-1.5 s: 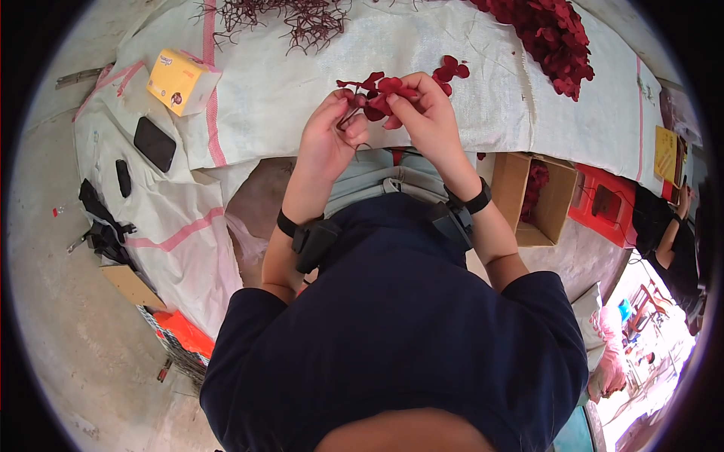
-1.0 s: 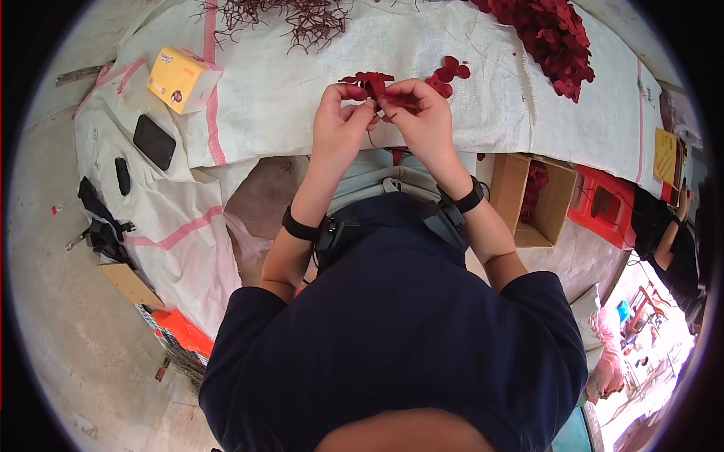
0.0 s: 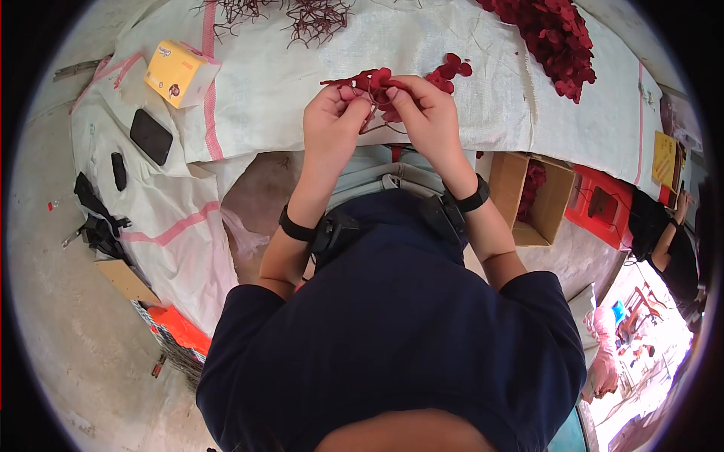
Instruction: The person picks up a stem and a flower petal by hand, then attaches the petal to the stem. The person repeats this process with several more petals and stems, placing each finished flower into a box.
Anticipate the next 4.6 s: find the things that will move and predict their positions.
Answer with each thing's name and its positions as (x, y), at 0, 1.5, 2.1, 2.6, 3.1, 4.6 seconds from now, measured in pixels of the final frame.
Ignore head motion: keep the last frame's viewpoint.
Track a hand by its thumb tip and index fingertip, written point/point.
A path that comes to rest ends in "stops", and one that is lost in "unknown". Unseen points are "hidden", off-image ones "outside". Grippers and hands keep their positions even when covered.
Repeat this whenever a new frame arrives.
branched stem with red petals: (360, 93) (364, 92) (362, 90) (364, 91) (366, 87) (345, 99)
left hand: (365, 97)/(366, 93) (371, 101)/(371, 96) (366, 97)/(369, 96) (368, 98)/(373, 95) (373, 97)/(378, 93) (337, 97)/(339, 91)
right hand: (390, 91)/(386, 84) (389, 95)/(388, 90) (384, 94)/(381, 93) (383, 97)/(383, 98) (390, 96)/(390, 94) (437, 87)/(441, 77)

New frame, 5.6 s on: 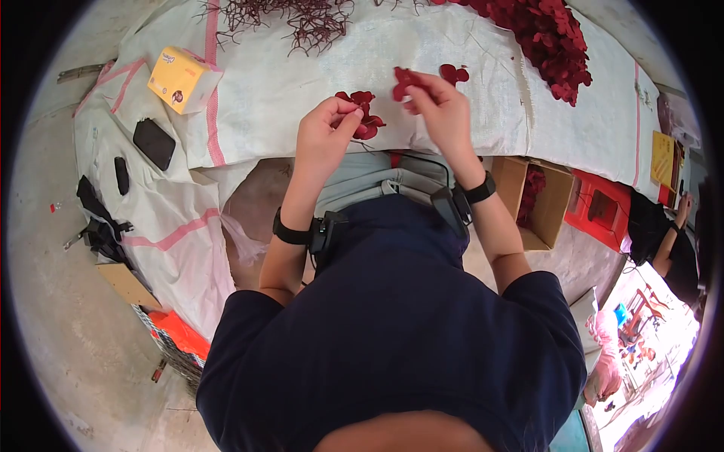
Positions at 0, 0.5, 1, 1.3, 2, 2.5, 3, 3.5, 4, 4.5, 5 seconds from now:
branched stem with red petals: (361, 115) (375, 131) (374, 131) (374, 133) (377, 132) (378, 130) (372, 129) stops
red fabric petal: (404, 84) (372, 99) (369, 104) (369, 104) (378, 104) (381, 99) (375, 103) (376, 98) (372, 99) (368, 97) (366, 98)
right hand: (413, 89)/(412, 80) (384, 104)/(380, 103) (382, 108)/(376, 105) (384, 107)/(378, 105) (388, 107)/(381, 102) stops

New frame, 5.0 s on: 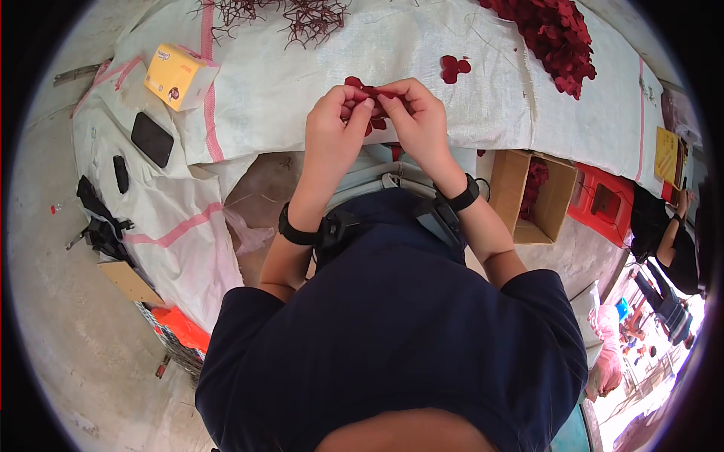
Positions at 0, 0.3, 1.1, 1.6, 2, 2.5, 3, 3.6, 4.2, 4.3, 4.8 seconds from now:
branched stem with red petals: (372, 118) (368, 120) (371, 115) (371, 116) (377, 104) (347, 94) (361, 108) stops
red fabric petal: (364, 90) (365, 90) (367, 87) (366, 88) (381, 82) hidden hidden hidden hidden hidden hidden
red fabric petal: (454, 68) (454, 68) (454, 68) (454, 68) (454, 68) (455, 68) (409, 78) (388, 93) (382, 93) (383, 93) (382, 99)
left hand: (363, 102)/(366, 101) (361, 97)/(364, 97) (367, 96)/(370, 94) (366, 98)/(369, 95) (368, 98)/(365, 90) (341, 89)/(341, 86) (356, 92)/(359, 83) (373, 98)/(375, 94) (378, 98)/(380, 95) (376, 101)/(378, 97) (364, 99)/(369, 87)
right hand: (383, 98)/(377, 93) (380, 96)/(379, 91) (383, 96)/(383, 91) (381, 98)/(381, 93) (388, 84)/(384, 85) (468, 85)/(467, 62) (418, 81)/(407, 69) (403, 94)/(391, 74) (394, 99)/(388, 97) (396, 99)/(390, 99) (393, 96)/(386, 94)

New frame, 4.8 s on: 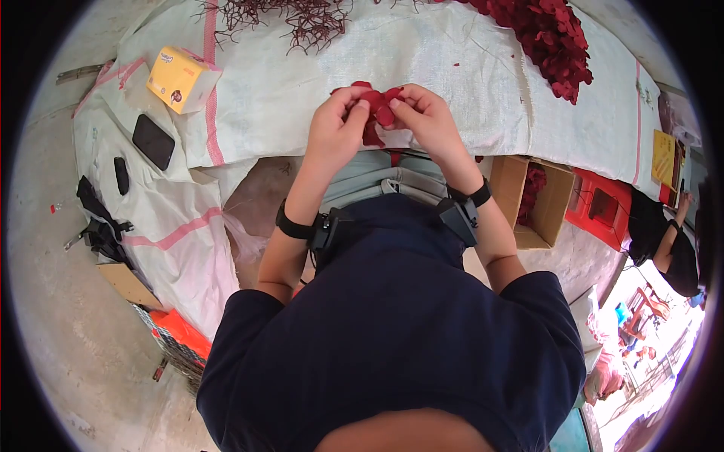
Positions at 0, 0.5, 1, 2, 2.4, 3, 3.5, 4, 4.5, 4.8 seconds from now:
branched stem with red petals: (364, 116) (351, 107) (350, 94) (355, 99) (355, 99) (355, 98) (355, 98) stops
red fabric petal: (382, 105) (413, 81) (384, 93) (388, 94) (388, 95) (388, 91) (387, 93) (389, 98) stops
left hand: (364, 105)/(369, 93) (356, 106)/(358, 86) (367, 109)/(370, 102) (368, 110)/(367, 106) stops
right hand: (393, 102)/(385, 100) (415, 86)/(413, 79) (387, 101)/(384, 96) (392, 95)/(386, 93) (390, 97)/(385, 95) (392, 95)/(389, 92) (392, 96)/(386, 94) (389, 98)/(386, 95) stops

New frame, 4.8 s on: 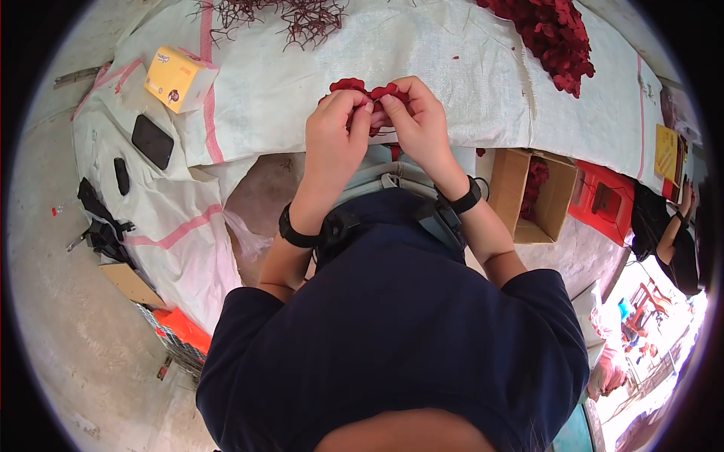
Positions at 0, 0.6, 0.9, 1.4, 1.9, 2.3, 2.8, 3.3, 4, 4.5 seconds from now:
branched stem with red petals: (355, 97) (369, 101) (361, 96) (355, 90) (356, 95) (358, 98) (347, 95) (361, 141) (367, 150) (369, 148)
red fabric petal: hidden hidden hidden hidden hidden hidden (408, 86) (363, 93) (374, 90) (375, 89)
left hand: (366, 106)/(364, 104) (362, 92)/(363, 89) (344, 85)/(342, 74) (345, 86)/(336, 68) (347, 104)/(350, 92) (346, 109)/(351, 99) (348, 106)/(352, 98) (358, 105)/(356, 107) (361, 108)/(361, 114) (362, 108)/(362, 113)
right hand: (385, 97)/(382, 93) (394, 84)/(391, 79) (406, 93)/(401, 84) (378, 105)/(377, 102) (521, 58)/(529, 49) (557, 56)/(566, 58) (411, 87)/(400, 79) (380, 96)/(372, 93) (380, 96)/(380, 97) (382, 95)/(380, 95)

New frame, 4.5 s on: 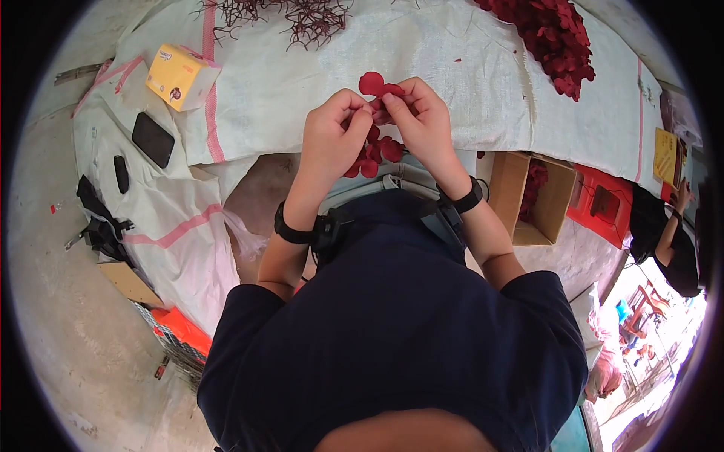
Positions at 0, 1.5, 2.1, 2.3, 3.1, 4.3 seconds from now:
branched stem with red petals: (372, 149) (373, 131) stops
left hand: (366, 109)/(366, 114) (370, 106)/(370, 106) (370, 99)/(372, 100) stops

